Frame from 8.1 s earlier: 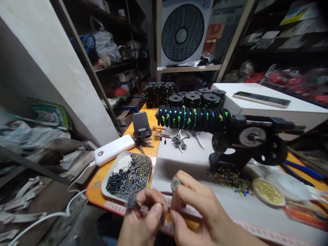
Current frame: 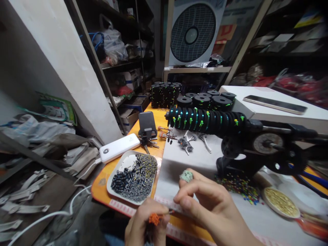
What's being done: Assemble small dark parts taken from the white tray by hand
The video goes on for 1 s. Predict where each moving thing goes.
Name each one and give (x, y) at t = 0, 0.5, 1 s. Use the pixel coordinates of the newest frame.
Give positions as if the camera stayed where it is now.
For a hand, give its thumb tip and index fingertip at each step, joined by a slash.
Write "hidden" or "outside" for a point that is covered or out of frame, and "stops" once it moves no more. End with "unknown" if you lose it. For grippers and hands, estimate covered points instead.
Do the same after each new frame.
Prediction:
pale green bundle of small beads: (187, 176) (184, 183) (188, 179)
right hand: (177, 198)/(177, 209) (173, 203)/(167, 208) (182, 199)/(176, 205)

